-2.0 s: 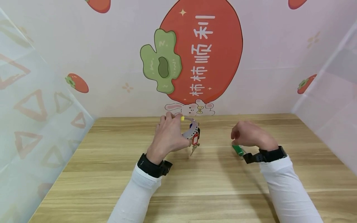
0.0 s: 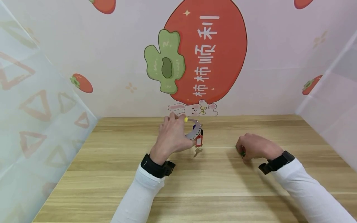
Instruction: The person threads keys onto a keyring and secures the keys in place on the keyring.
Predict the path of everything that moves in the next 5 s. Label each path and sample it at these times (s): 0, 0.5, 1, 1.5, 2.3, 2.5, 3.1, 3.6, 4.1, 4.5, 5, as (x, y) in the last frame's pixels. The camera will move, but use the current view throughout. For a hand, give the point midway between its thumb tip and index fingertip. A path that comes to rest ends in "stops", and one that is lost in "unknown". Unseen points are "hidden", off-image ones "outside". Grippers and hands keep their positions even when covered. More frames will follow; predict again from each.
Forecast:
key with green tag: (243, 153) (237, 147) (238, 146) (239, 146) (230, 140) (226, 140) (223, 139) (223, 138) (221, 135) stops
right hand: (244, 160) (245, 159) (239, 150) (240, 141) (231, 132) (229, 131) (223, 132) (222, 130) (219, 128) (217, 129) (216, 129)

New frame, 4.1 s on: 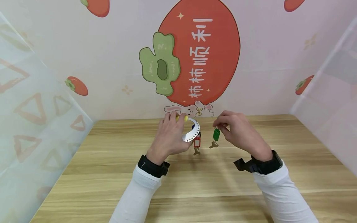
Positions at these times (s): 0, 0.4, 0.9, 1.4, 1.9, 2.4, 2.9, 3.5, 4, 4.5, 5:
key with green tag: (216, 135) (215, 136) (214, 137) (214, 134) (213, 133) (210, 132) (210, 132) (209, 132) (208, 133) (207, 135) (206, 135)
right hand: (214, 128) (212, 129) (211, 129) (211, 127) (210, 125) (210, 124) (210, 124) (209, 125) (209, 126) stops

